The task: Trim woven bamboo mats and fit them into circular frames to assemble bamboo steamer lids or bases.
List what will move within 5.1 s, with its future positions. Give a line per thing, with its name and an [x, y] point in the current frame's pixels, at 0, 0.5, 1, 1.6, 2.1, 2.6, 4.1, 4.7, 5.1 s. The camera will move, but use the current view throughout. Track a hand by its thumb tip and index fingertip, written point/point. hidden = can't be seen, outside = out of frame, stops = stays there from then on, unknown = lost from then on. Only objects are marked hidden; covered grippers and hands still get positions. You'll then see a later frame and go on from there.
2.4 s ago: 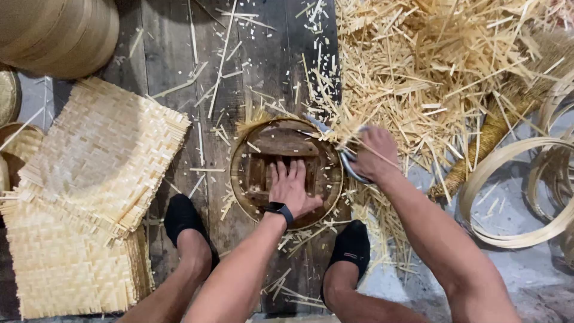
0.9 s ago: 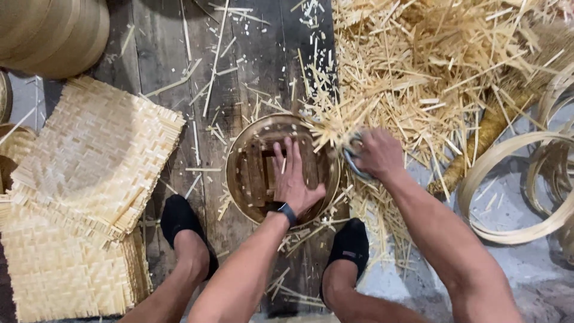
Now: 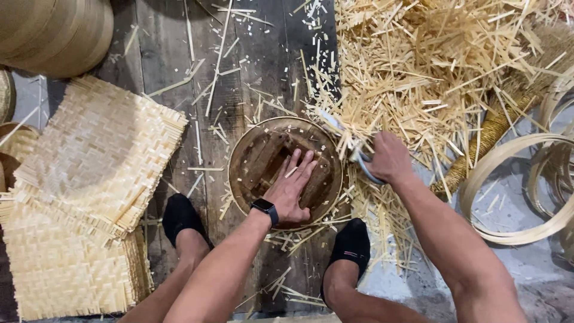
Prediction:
blue-grey scissors: [353, 146] [419, 206] [449, 94] [387, 161] stops
round wooden mold: [285, 172] [287, 172] [284, 176] [292, 173] [289, 177] [284, 176] [365, 183] [419, 188] [288, 162]
pile of bamboo trimmings: [420, 74] [420, 74] [465, 29] [407, 51] stops
left hand: [305, 211]/[314, 158] [313, 207]/[316, 159] [308, 212]/[314, 162] [319, 120]/[316, 118] [322, 124]/[317, 124] [238, 147]/[236, 146] [259, 206]/[257, 199] [335, 129]/[330, 147] [220, 150]/[223, 150]
right hand: [357, 155]/[379, 149] [413, 217]/[419, 220] [453, 89]/[470, 98] [375, 180]/[383, 171] [343, 175]/[344, 178] [331, 200]/[333, 195] [398, 186]/[380, 163] [444, 231]/[426, 212] [341, 170]/[329, 171]

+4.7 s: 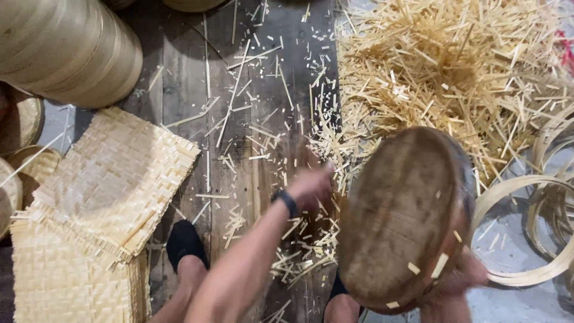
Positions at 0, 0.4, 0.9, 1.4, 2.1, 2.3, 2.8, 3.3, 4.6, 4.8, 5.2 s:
round wooden mold: [406, 218] [290, 190] [278, 186] stops
woven bamboo mat: [115, 181] [115, 181] [115, 181] [115, 181] [106, 168] [113, 168] [114, 164] [101, 164] [290, 180] [289, 177] [284, 192]
woven bamboo mat: hidden hidden hidden hidden hidden hidden hidden [99, 175] [191, 129] [187, 123] [127, 166]
left hand: [331, 162]/[327, 179] [227, 177]/[229, 178] [159, 194]/[150, 195] [162, 196]/[149, 191] [149, 195]/[143, 188] [144, 195]/[141, 191] [128, 186]/[129, 187] [115, 183]/[113, 183] [190, 191]/[186, 159] [165, 149]/[167, 136] [148, 220]/[146, 199]
right hand: [431, 260]/[415, 242] [336, 199]/[326, 200] [333, 218]/[327, 220] [329, 216]/[324, 218] [329, 220]/[324, 222] [329, 219]/[323, 221] [332, 221]/[326, 224] [344, 209]/[337, 212] [334, 201]/[334, 192] [335, 202]/[336, 191] [331, 204]/[334, 195]

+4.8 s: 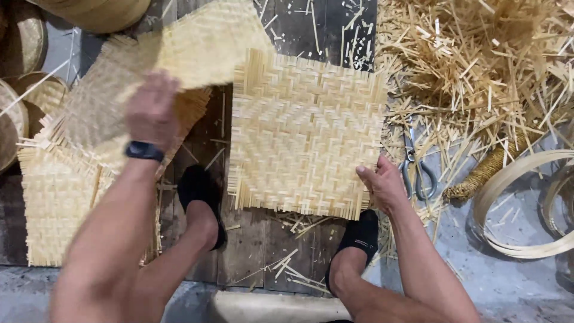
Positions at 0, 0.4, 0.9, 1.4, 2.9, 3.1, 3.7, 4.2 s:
woven bamboo mat: [309, 135] [300, 151] [302, 141] [323, 158] [299, 137] stops
woven bamboo mat: [196, 58] [126, 107] [132, 110] stops
bamboo hoop: [531, 203] [531, 203] [531, 203] [531, 203] outside [342, 84] [301, 129] [306, 134]
left hand: [169, 90]/[171, 73] [152, 169]/[149, 146] [247, 150]/[238, 147] [316, 210]/[319, 203] [292, 102]/[322, 101] [230, 81]/[252, 78] [246, 134]/[239, 124] [249, 139]/[242, 136]
right hand: [358, 168]/[360, 155] [354, 170]/[358, 160] [321, 168]/[339, 141] [302, 183]/[304, 159] [373, 217]/[384, 203] [408, 164]/[412, 126] [362, 131]/[368, 115] [366, 133]/[372, 127]

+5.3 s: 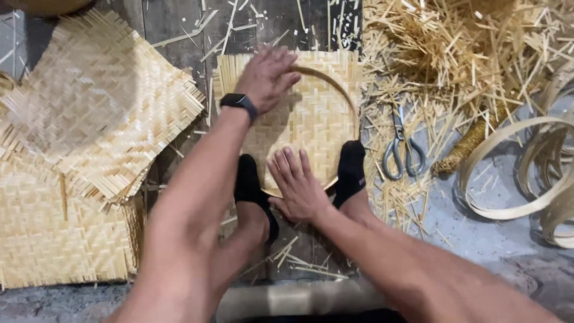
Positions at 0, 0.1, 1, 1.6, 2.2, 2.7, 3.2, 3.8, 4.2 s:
blue-grey scissors: [401, 140] [401, 140] [401, 140] [401, 140] [401, 140] [401, 140] [401, 140] [385, 160] [359, 139]
woven bamboo mat: [294, 126] [294, 126] [295, 135] [287, 139] [279, 141] [290, 131] [301, 152] [290, 146] [294, 145]
bamboo hoop: [296, 133] [299, 133] [295, 139] [286, 141] [278, 142] [290, 131] [301, 152] [290, 146] [294, 145]
left hand: [298, 77]/[293, 57] [297, 67]/[298, 61] [294, 71]/[282, 86] [241, 86]/[237, 110] [219, 117]/[216, 125] [203, 126]/[220, 120] [230, 116]/[227, 115] [328, 158]/[295, 125] [335, 149]/[297, 124]
right hand: [269, 200]/[271, 159] [276, 197]/[271, 164] [338, 77]/[351, 81] [339, 81]/[338, 103] [385, 133]/[396, 151] [386, 121]/[358, 130] [379, 145]/[379, 138] [379, 181]/[381, 173] [358, 153]/[379, 146]

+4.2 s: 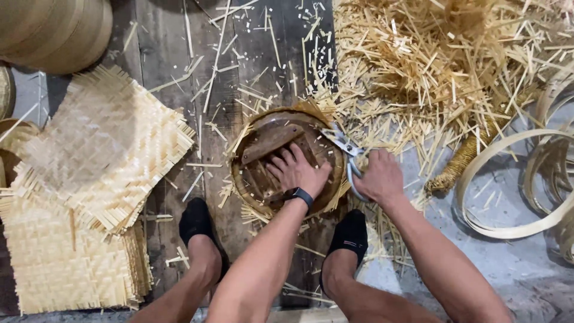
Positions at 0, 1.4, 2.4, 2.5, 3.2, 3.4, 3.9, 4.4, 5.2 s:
blue-grey scissors: [350, 154] [359, 151] [360, 141] [362, 142] [354, 138] [353, 144] [357, 138] [352, 150] [359, 143]
left hand: [326, 166]/[289, 144] [299, 205]/[299, 160] [312, 187]/[294, 141] [312, 188]/[297, 142] [292, 199]/[302, 157] [319, 158]/[278, 144] [316, 190]/[297, 152] [320, 193]/[299, 153] [295, 214]/[300, 168]
right hand: [352, 168]/[374, 160] [365, 154]/[379, 149] [370, 150]/[382, 149] [365, 149]/[379, 145] [364, 143]/[374, 142] [355, 150]/[373, 139] [362, 148]/[381, 139] [349, 163]/[373, 147] [363, 155]/[378, 152]

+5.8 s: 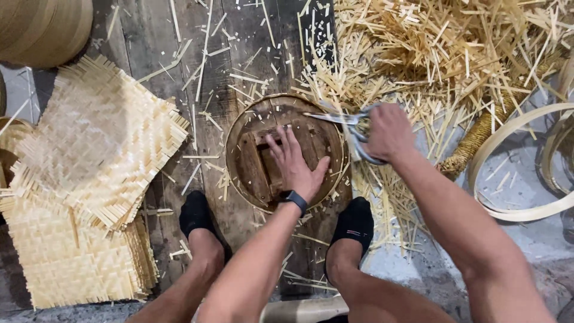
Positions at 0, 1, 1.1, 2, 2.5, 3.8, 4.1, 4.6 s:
blue-grey scissors: [354, 124] [345, 116] [353, 120] [415, 122] [411, 133] [411, 133] [411, 133] hidden
round wooden mold: [285, 153] [289, 154] [285, 153] [296, 157] [294, 161] [296, 151] [303, 145] [417, 177]
woven bamboo mat: [285, 154] [290, 155] [285, 154] [296, 158] [294, 162] [297, 151] [289, 131] [284, 158]
bamboo hoop: [285, 154] [290, 155] [285, 154] [296, 158] [294, 162] [297, 151] [292, 134] [284, 158]
left hand: [333, 162]/[288, 127] [316, 183]/[305, 134] [307, 185]/[301, 136] [316, 106]/[314, 96] [329, 112]/[323, 106] [264, 190]/[259, 189] [264, 191]/[243, 177] [255, 200]/[257, 199]
right hand: [359, 133]/[376, 117] [360, 129]/[372, 115] [373, 131]/[380, 130] [397, 151]/[410, 141] [347, 161]/[350, 168] [338, 177]/[354, 161] [318, 133]/[313, 121] [470, 188]/[442, 157]

